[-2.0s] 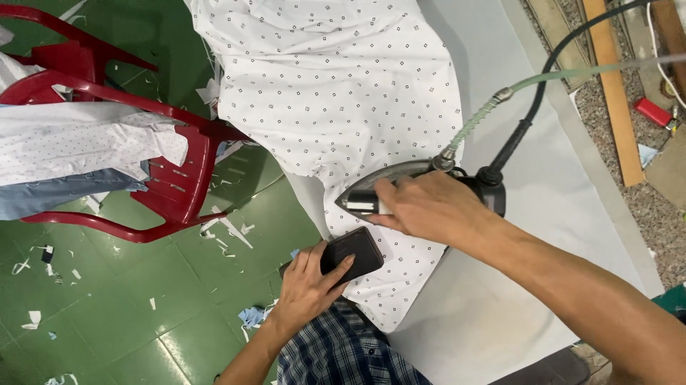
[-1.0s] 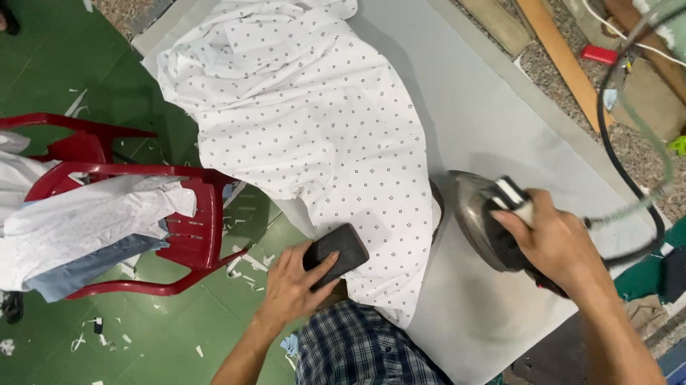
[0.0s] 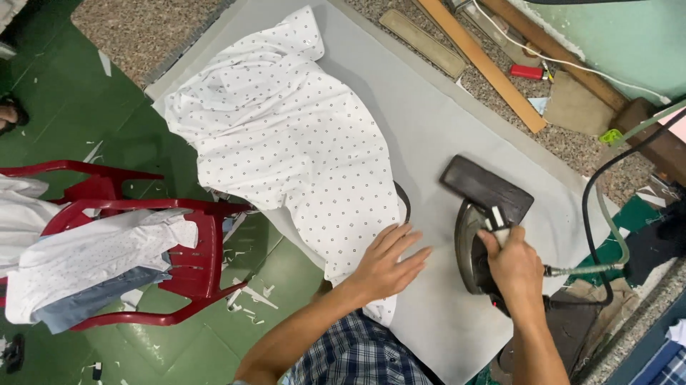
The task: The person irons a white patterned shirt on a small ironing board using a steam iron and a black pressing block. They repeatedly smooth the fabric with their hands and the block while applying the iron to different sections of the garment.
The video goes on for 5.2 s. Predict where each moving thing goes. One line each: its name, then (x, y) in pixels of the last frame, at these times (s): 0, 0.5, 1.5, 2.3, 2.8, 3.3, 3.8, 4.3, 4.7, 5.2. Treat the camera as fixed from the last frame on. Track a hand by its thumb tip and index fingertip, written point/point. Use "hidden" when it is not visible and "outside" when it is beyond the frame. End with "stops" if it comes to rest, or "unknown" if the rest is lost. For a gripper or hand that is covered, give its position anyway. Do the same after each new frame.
steam iron: (485, 251) (489, 224) (496, 231) (492, 217) (502, 220) (502, 220) (502, 220) (502, 220) (502, 220) (492, 223)
white patterned shirt: (295, 150) (295, 150) (312, 144) (311, 149) (309, 149) (310, 152) (305, 141) (309, 139) (311, 140) (320, 144)
left hand: (424, 261)/(429, 250) (306, 198)/(307, 185) (358, 98)/(370, 85) (363, 289)/(363, 279) (375, 299)/(375, 300) (397, 317)/(399, 322) (267, 212)/(287, 211) (286, 163)/(272, 176) (338, 234)/(325, 204) (359, 223)/(352, 184)
right hand: (482, 232)/(508, 241) (496, 246)/(510, 227) (426, 259)/(440, 260) (490, 227)/(499, 213) (410, 286)/(409, 285) (448, 288)/(470, 271) (348, 264)/(363, 231) (319, 259)/(332, 227) (343, 193)/(347, 174) (496, 207)/(522, 204)

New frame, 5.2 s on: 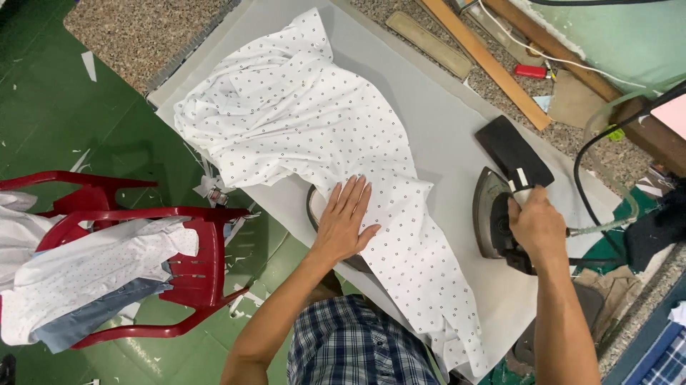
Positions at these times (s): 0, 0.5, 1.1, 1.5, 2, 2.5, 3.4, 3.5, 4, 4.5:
steam iron: (506, 219) (500, 255) (489, 271) (363, 216) (351, 204) (354, 210) (525, 258) (526, 255) stops
black pressing block: (513, 153) (513, 153) (513, 153) (513, 153) (513, 153) (513, 153) (513, 153) (513, 153) (504, 168) (348, 214)
left hand: (381, 225)/(372, 188) (434, 267)/(431, 229) (342, 209)/(368, 174) (333, 199)/(365, 165) (328, 202)/(360, 160) (328, 204)/(358, 160) (430, 185)/(444, 148) (460, 180)/(485, 151) (479, 176)/(514, 156) (357, 235)/(349, 209)
right hand: (510, 204)/(535, 201) (498, 234)/(523, 232) (486, 259)/(523, 251) (362, 202)/(389, 216) (354, 183)/(370, 201) (356, 187)/(369, 207) (540, 238)/(558, 248) (538, 236)/(556, 245) (539, 235)/(558, 245) (537, 231)/(561, 241)

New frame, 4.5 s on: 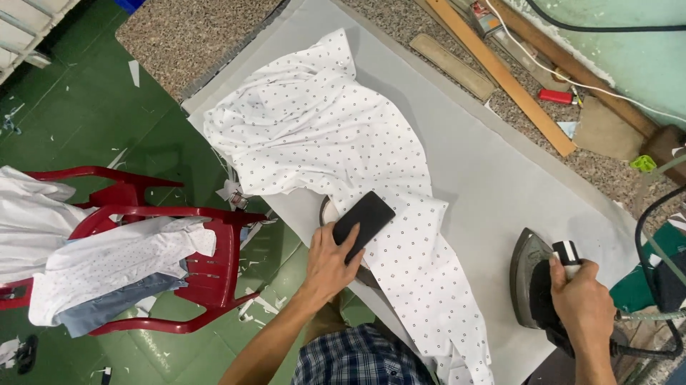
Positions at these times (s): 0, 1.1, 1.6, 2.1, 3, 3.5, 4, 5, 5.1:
steam iron: (547, 287) (577, 266) (581, 269) (581, 269) (581, 269) (581, 269) (585, 267) (520, 323) (521, 321)
black pressing block: (357, 227) (521, 202) (521, 202) (521, 202) (521, 202) (521, 202) (521, 202) (521, 205) (516, 216)
white patterned shirt: (348, 160) (348, 160) (346, 161) (328, 151) (339, 161) (333, 161) (324, 161) stops
left hand: (364, 249)/(358, 222) (390, 151)/(412, 133) (324, 202)/(313, 212) (285, 129)/(292, 135) (325, 181)/(328, 187) (318, 211)/(316, 227) (356, 256)/(343, 234) (514, 228)/(521, 198) (509, 238)/(512, 205)
right hand: (554, 261)/(580, 274) (591, 236)/(613, 248) (451, 301)/(477, 305) (432, 278)/(442, 281) (420, 302)/(426, 301) (416, 324)/(414, 318) (573, 261)/(602, 256) (526, 326)/(557, 311) (515, 350)/(554, 329)

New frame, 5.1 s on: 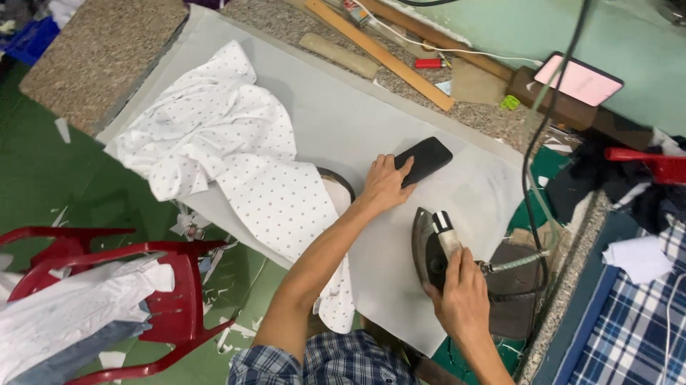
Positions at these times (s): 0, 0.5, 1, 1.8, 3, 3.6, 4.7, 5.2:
steam iron: (439, 255) (437, 256) (282, 213) (330, 174) (458, 196) (464, 195) stops
black pressing block: (416, 165) (206, 280) (200, 282) (205, 271) (441, 122) stops
white patterned shirt: (244, 155) (244, 155) (244, 155) (244, 155) (244, 155) (254, 155) (241, 158) (240, 182)
left hand: (414, 185)/(411, 156) (206, 290)/(219, 270) (178, 288)/(219, 271) (199, 278)/(218, 262) (282, 127)/(302, 110) (252, 88)/(256, 92) (194, 238)/(189, 233) (123, 209)/(123, 202)
right hand: (434, 278)/(457, 248) (428, 241)/(437, 234) (243, 203)/(269, 198) (297, 150)/(323, 150) (456, 188)/(483, 183) (351, 260)/(351, 267) (413, 122)/(408, 109) (376, 264)/(373, 252)

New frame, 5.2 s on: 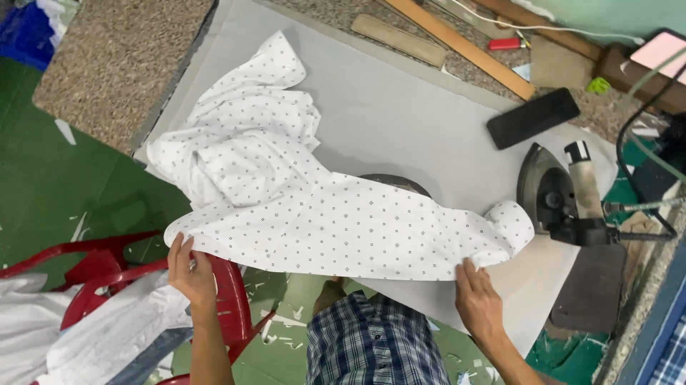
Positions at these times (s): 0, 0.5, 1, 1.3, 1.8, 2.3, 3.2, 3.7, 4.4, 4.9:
steam iron: (560, 198) (560, 198) (560, 198) (560, 198) (556, 196) (463, 217) (517, 209) (550, 212) stops
white patterned shirt: (300, 198) (275, 131) (290, 178) (288, 175) (288, 175) (288, 175) (288, 175) (294, 179) (292, 193) (280, 186)
left hand: (188, 244)/(189, 239) (109, 116)/(111, 98) (190, 198)/(192, 187) (316, 227)/(303, 199) (428, 267)/(415, 232) (321, 307)/(307, 285) (326, 308)/(301, 286) (391, 281)/(391, 276) (400, 321)/(403, 323) (354, 206)/(358, 189)
right hand: (463, 277)/(459, 264) (527, 248)/(535, 235) (426, 296)/(435, 281) (450, 250)/(451, 242) (560, 176)/(570, 174) (455, 212)/(462, 181) (501, 182)/(527, 185) (548, 189)/(572, 188) (454, 272)/(458, 279) (461, 287)/(463, 287)

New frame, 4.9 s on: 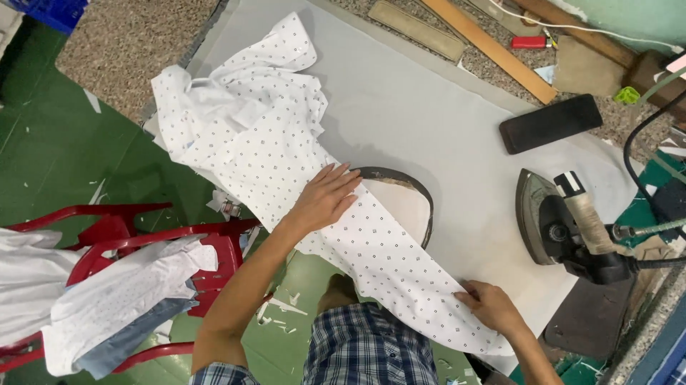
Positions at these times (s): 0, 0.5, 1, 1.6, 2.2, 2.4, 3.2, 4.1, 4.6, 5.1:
steam iron: (561, 225) (552, 220) (540, 264) (543, 261) (430, 220) (375, 206) (370, 201) (501, 208) (517, 212) (515, 217)
black pressing block: (550, 124) (550, 124) (553, 126) (308, 232) (321, 259) (325, 258) (331, 256) (324, 238) (398, 236) (339, 235)
left hand: (353, 198)/(359, 182) (454, 162)/(459, 145) (527, 154)/(533, 122) (295, 246)/(327, 218) (339, 278)/(329, 254) (344, 277)/(333, 253) (350, 281)/(336, 254) (341, 258)/(335, 231) (409, 251)/(410, 225) (353, 240)/(339, 221)
right hand: (456, 293)/(458, 293) (550, 207)/(584, 203) (548, 257)/(562, 252) (566, 312)/(579, 267) (422, 220)/(434, 191) (352, 210)/(363, 184) (346, 207)/(362, 185) (493, 186)/(518, 178) (526, 250)/(549, 217) (510, 196)/(518, 188)

